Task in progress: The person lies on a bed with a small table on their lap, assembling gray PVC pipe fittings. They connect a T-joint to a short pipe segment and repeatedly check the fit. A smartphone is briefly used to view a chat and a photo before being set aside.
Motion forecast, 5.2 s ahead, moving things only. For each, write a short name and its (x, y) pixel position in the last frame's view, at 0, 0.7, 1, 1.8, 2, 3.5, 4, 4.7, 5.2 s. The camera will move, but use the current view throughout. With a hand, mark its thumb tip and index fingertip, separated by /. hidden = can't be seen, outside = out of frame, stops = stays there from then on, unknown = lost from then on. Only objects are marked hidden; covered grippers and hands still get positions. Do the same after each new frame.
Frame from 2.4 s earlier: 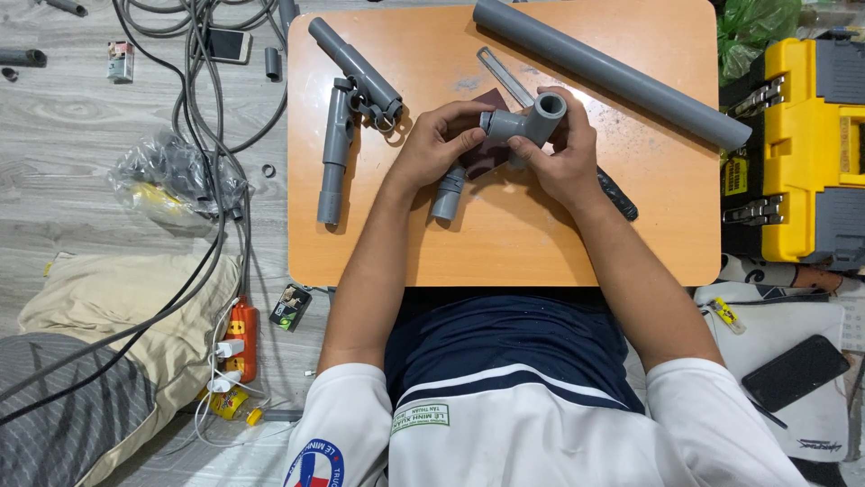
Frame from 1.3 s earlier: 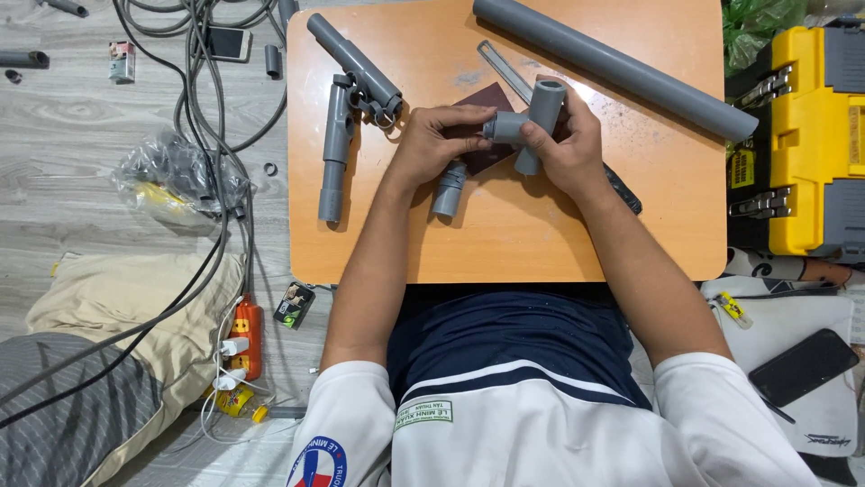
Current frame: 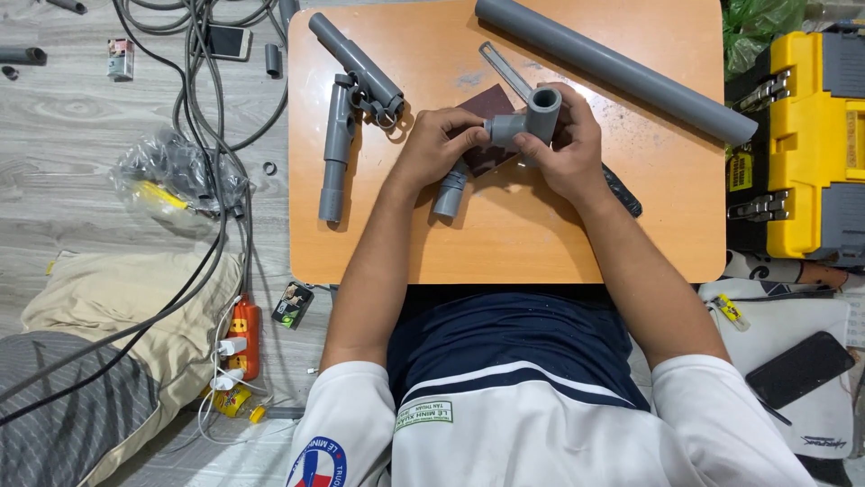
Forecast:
left hand: (490, 133)/(491, 125) (493, 147)/(493, 111) (494, 143)/(495, 108) (488, 123)/(491, 106) (486, 120)/(493, 108) (493, 152)/(494, 119) (495, 149)/(495, 117) (488, 117)/(490, 95) (497, 138)/(496, 111)
right hand: (515, 136)/(542, 90) (520, 128)/(536, 95) (523, 123)/(535, 96) (517, 136)/(540, 90) (517, 137)/(540, 91) (526, 121)/(548, 73) (529, 119)/(552, 71) (522, 128)/(549, 73) (526, 125)/(549, 77)

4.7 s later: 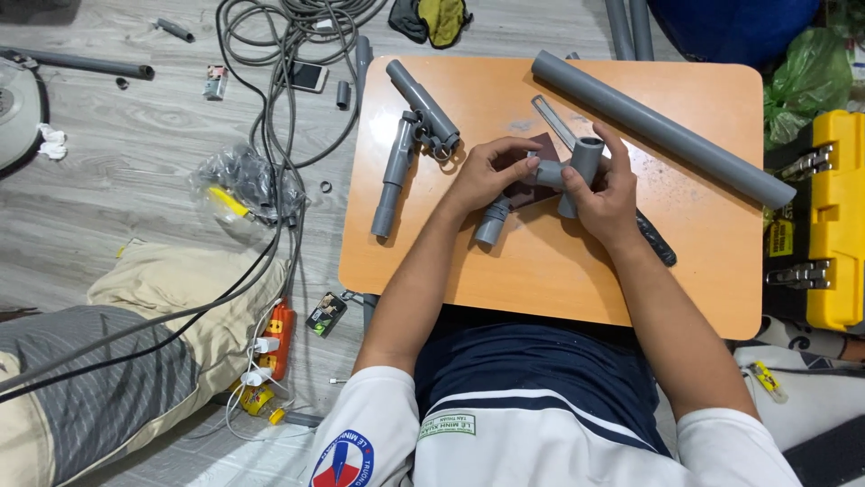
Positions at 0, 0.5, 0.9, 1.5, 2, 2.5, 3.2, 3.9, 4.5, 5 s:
left hand: (538, 157)/(541, 139) (543, 177)/(544, 154) (543, 181)/(546, 152) (541, 188)/(547, 157) (542, 188)/(547, 161) (542, 185)/(544, 162) (539, 177)/(539, 163) (542, 187)/(544, 152) stops

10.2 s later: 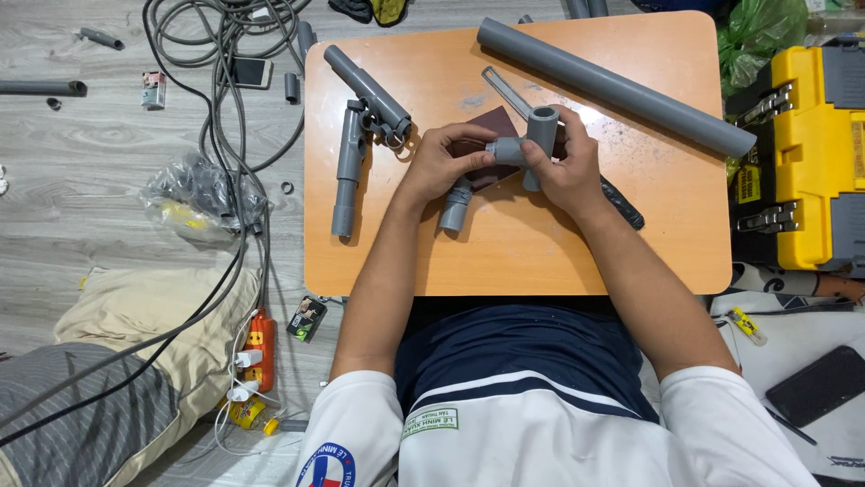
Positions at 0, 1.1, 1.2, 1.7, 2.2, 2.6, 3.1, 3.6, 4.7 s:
gray PVC T-joint: (531, 146) (530, 147) (529, 148) (529, 148) (528, 149) (529, 148) (529, 148) (524, 150) (510, 127)
left hand: (497, 159)/(495, 132) (495, 157)/(492, 129) (494, 157)/(493, 128) (493, 155)/(491, 130) (490, 141)/(493, 124) (493, 149)/(494, 129) (496, 153)/(496, 133) (500, 162)/(500, 133) (485, 136)/(480, 120)
right hand: (525, 139)/(545, 111) (523, 142)/(546, 101) (524, 141)/(547, 101) (523, 143)/(547, 101) (521, 145)/(546, 102) (524, 144)/(547, 101) (521, 144)/(545, 103) (517, 147)/(540, 105) (804, 400)/(838, 394)

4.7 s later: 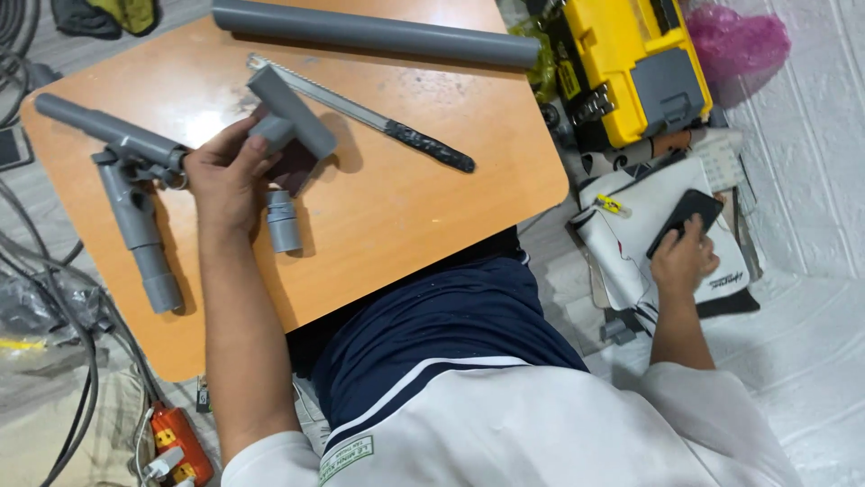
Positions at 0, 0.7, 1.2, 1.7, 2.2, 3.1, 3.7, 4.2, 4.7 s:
black smartphone: (685, 223) (691, 214) (698, 202) (697, 194) (639, 181) (629, 175) (630, 179) (625, 180) (603, 210)
right hand: (674, 231)/(696, 213) (690, 222)/(716, 208) (664, 209)/(730, 215) (660, 211)/(719, 209) (617, 208)/(673, 182) (600, 198)/(660, 176) (607, 205)/(656, 177) (610, 214)/(644, 177) (463, 200)/(471, 196)

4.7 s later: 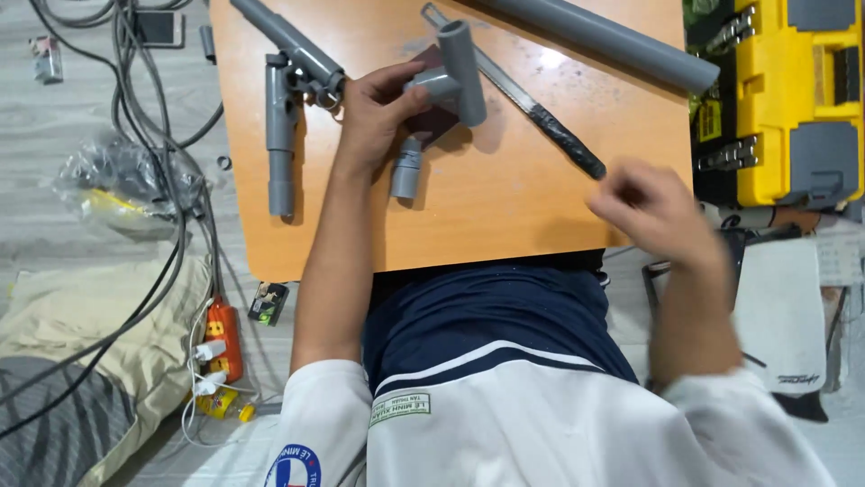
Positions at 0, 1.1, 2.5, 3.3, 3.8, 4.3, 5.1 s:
gray PVC T-joint: (457, 76) (457, 86) (454, 90) stops
left hand: (429, 88)/(424, 62) (432, 114)/(424, 64) (432, 102)/(427, 74) (435, 99)/(427, 81) (440, 109)/(427, 80) stops
right hand: (596, 202)/(603, 200) (444, 104)/(465, 62) (443, 90)/(476, 28) (461, 69)/(466, 75) (441, 95)/(452, 87) (449, 97)/(452, 89) (456, 86)/(459, 85)

